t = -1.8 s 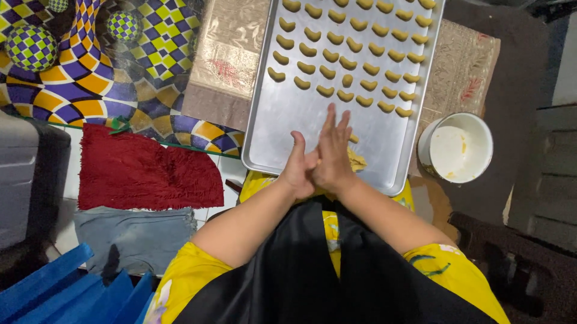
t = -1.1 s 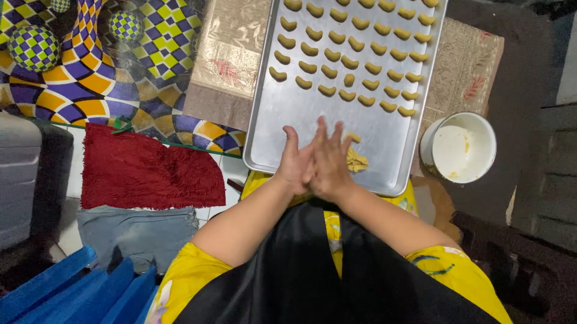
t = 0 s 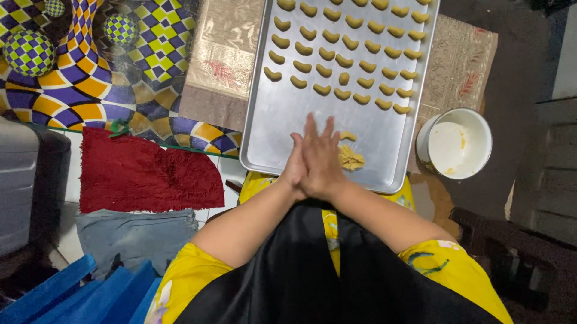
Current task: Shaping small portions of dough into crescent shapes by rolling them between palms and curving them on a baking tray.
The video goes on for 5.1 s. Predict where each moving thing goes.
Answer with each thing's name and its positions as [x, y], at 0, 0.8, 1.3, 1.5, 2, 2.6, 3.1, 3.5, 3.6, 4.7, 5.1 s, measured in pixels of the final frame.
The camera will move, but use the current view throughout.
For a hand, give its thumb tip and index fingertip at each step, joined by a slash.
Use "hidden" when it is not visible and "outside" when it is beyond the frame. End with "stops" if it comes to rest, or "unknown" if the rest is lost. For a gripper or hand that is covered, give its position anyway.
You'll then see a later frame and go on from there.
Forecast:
left hand: [289, 119]/[330, 123] [282, 125]/[327, 130] [285, 123]/[329, 126] [283, 125]/[318, 128] [281, 120]/[324, 124] [279, 127]/[328, 129] [278, 120]/[317, 125] [285, 124]/[321, 127] [282, 125]/[321, 128] [290, 120]/[330, 124] [280, 129]/[326, 131]
right hand: [303, 170]/[321, 119] [305, 162]/[322, 114] [300, 169]/[320, 114] [292, 190]/[304, 132] [299, 184]/[311, 129] [313, 168]/[329, 113] [296, 187]/[306, 131] [293, 188]/[308, 132] [298, 183]/[309, 131] [299, 170]/[317, 116] [311, 157]/[325, 115]

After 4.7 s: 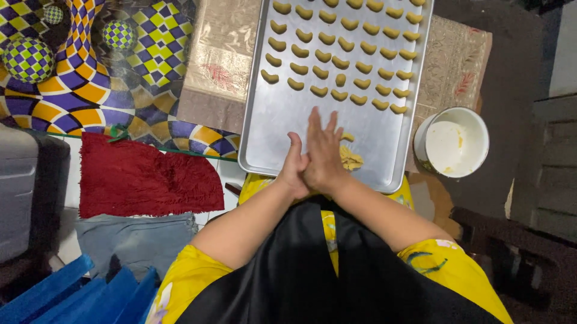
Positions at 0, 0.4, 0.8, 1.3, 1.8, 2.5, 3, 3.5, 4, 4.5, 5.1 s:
small yellow dough ball: hidden [310, 168] hidden hidden hidden [313, 163] [320, 125] [315, 112] stops
left hand: [286, 120]/[327, 124] [277, 130]/[323, 131] [278, 130]/[321, 132] [281, 130]/[326, 135] [281, 128]/[321, 132] [270, 121]/[303, 129] [282, 118]/[286, 123] [289, 123]/[293, 126] [291, 124]/[294, 128] [293, 125]/[297, 129] [299, 130]/[306, 134]
right hand: [297, 170]/[313, 116] [308, 156]/[321, 115] [305, 152]/[323, 113] [306, 163]/[320, 113] [299, 163]/[315, 116] [313, 171]/[304, 161] [319, 130]/[320, 118] [313, 118]/[322, 109] [340, 156]/[346, 143] [351, 167]/[350, 167] [346, 163]/[350, 156]

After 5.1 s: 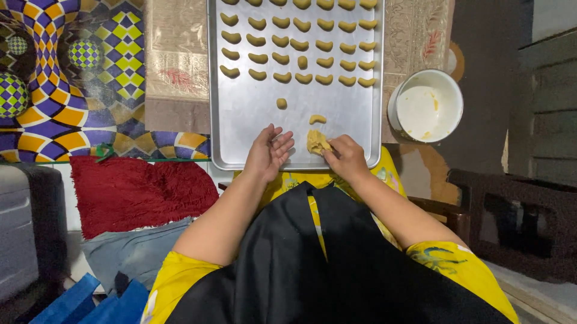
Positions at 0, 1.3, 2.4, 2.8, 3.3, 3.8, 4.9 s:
left hand: [270, 124]/[280, 127] [280, 125]/[292, 126] [276, 126]/[325, 128] [251, 128]/[298, 126] [238, 121]/[289, 118] [243, 123]/[274, 118] [229, 121]/[276, 118]
right hand: [325, 150]/[328, 143] [336, 144]/[330, 138] [299, 149]/[313, 111] [277, 167]/[280, 119] [270, 164]/[277, 109] [257, 165]/[262, 123] [260, 173]/[266, 120]

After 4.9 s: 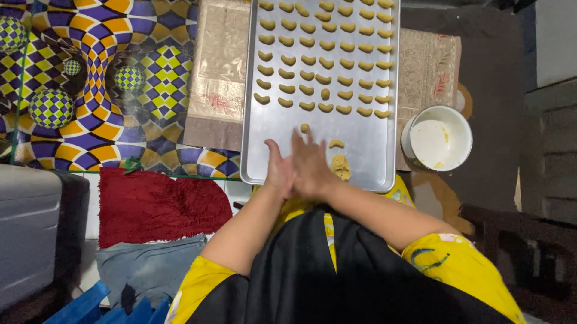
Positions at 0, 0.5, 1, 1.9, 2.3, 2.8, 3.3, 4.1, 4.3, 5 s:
left hand: [262, 139]/[302, 139] [275, 147]/[317, 150] [261, 145]/[305, 141] [268, 142]/[309, 143] [263, 143]/[310, 141] [272, 142]/[302, 138] [268, 144]/[310, 142] [270, 140]/[315, 142] [267, 142]/[308, 141] [267, 137]/[304, 139]
right hand: [285, 189]/[293, 141] [287, 183]/[296, 133] [285, 197]/[284, 147] [291, 162]/[303, 122] [299, 164]/[303, 120] [287, 182]/[290, 139] [291, 177]/[300, 130] [292, 157]/[306, 120] [282, 205]/[286, 146] [282, 193]/[286, 144]

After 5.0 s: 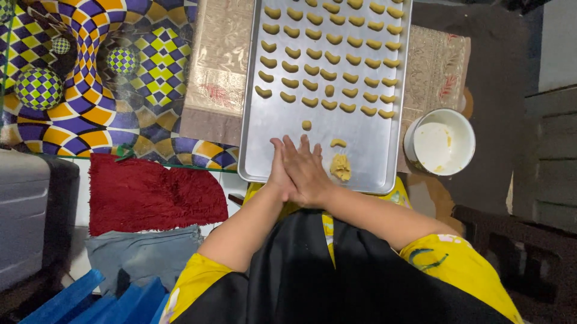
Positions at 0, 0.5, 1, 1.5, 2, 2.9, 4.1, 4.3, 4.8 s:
left hand: [269, 131]/[306, 135] [265, 136]/[315, 137] [275, 137]/[318, 142] [278, 130]/[316, 133] [267, 135]/[309, 136] [268, 137]/[316, 139] [273, 136]/[293, 142] [276, 137]/[295, 142] [278, 140]/[297, 144]
right hand: [282, 190]/[289, 140] [301, 171]/[310, 126] [294, 163]/[306, 120] [288, 190]/[287, 142] [285, 205]/[281, 153] [294, 162]/[306, 122] [314, 123]/[319, 114] [304, 112]/[308, 103] [303, 114]/[309, 110]

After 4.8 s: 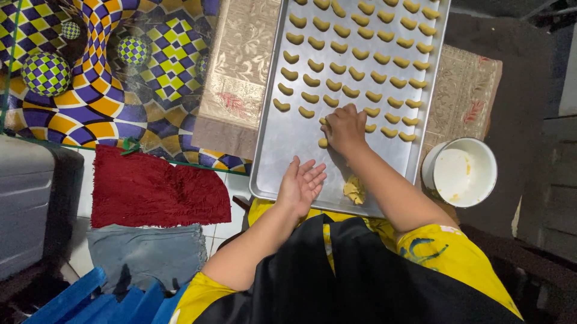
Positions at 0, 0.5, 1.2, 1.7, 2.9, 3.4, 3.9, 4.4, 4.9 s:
left hand: [295, 155]/[314, 159] [297, 155]/[315, 159] [298, 156]/[313, 159] [299, 155]/[313, 159] [306, 157]/[317, 161] [306, 157]/[319, 162] [307, 157]/[319, 162] [306, 154]/[317, 157] [311, 154]/[318, 158]
right hand: [323, 127]/[329, 124] [302, 117]/[308, 114] [279, 112]/[283, 107] [283, 124]/[289, 111] [337, 114]/[341, 108] [329, 108]/[334, 102] [311, 103]/[314, 100] [357, 156]/[361, 148] [351, 180]/[353, 178]

